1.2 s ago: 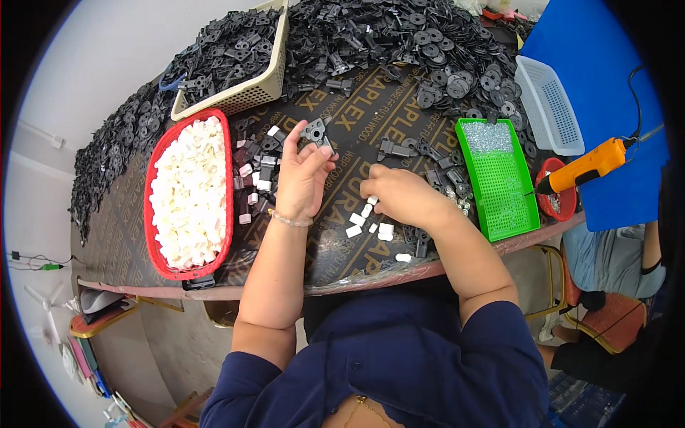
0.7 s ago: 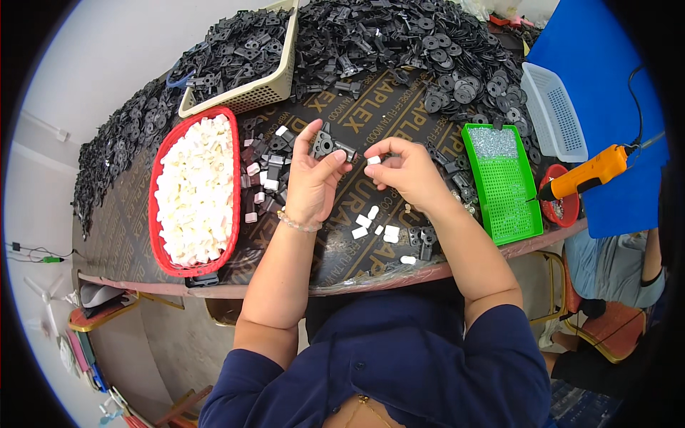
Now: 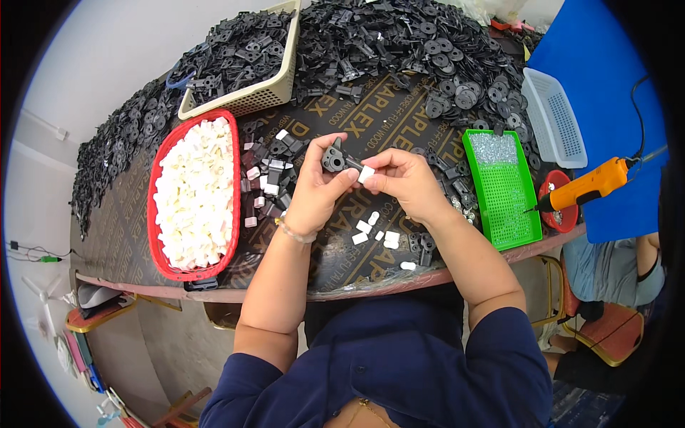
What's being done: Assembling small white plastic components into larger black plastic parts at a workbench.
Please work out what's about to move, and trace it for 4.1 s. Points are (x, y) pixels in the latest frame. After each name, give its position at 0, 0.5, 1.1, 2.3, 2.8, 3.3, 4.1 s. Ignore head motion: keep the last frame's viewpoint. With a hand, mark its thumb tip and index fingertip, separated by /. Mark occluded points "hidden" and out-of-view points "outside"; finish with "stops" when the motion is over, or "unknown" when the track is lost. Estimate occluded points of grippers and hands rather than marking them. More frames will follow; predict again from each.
black plastic bracket: (341, 162) (310, 153) hidden hidden hidden hidden hidden
small white plastic cap: (366, 174) (309, 170) hidden hidden hidden hidden hidden
black plastic bracket: (349, 92) (349, 92) (351, 102) (367, 157) (364, 160) (372, 155) (325, 145)
small white plastic cap: (374, 218) (374, 218) (374, 218) (374, 218) (374, 218) (374, 218) (363, 167)
left hand: (356, 172)/(336, 136) (322, 149)/(348, 143) (333, 153)/(330, 137) (351, 161)/(355, 141) (344, 160)/(352, 150) (363, 172)/(364, 160) (335, 150)/(325, 136)
right hand: (367, 180)/(361, 162) (302, 187)/(305, 140) (361, 112)/(360, 96) (374, 165)/(371, 138) (366, 172)/(363, 143) (372, 160)/(371, 151) (365, 175)/(361, 164)

